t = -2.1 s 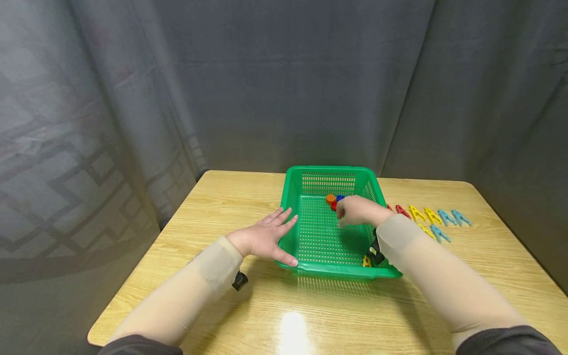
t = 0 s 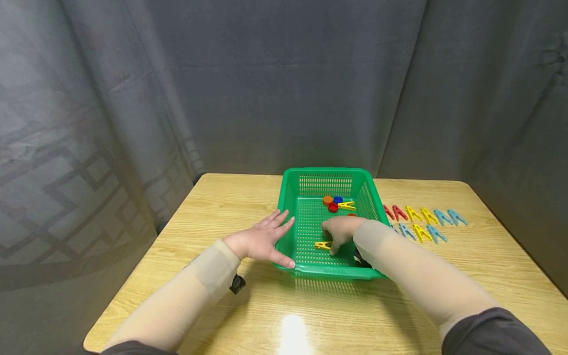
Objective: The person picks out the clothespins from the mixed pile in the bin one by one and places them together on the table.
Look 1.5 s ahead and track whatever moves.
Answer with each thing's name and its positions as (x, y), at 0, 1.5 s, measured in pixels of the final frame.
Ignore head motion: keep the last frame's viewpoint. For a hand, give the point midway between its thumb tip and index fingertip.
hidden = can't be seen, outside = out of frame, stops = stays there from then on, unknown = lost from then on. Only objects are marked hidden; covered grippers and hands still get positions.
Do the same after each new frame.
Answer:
yellow clothespin: (323, 246) (322, 224)
right hand: (332, 249) (332, 228)

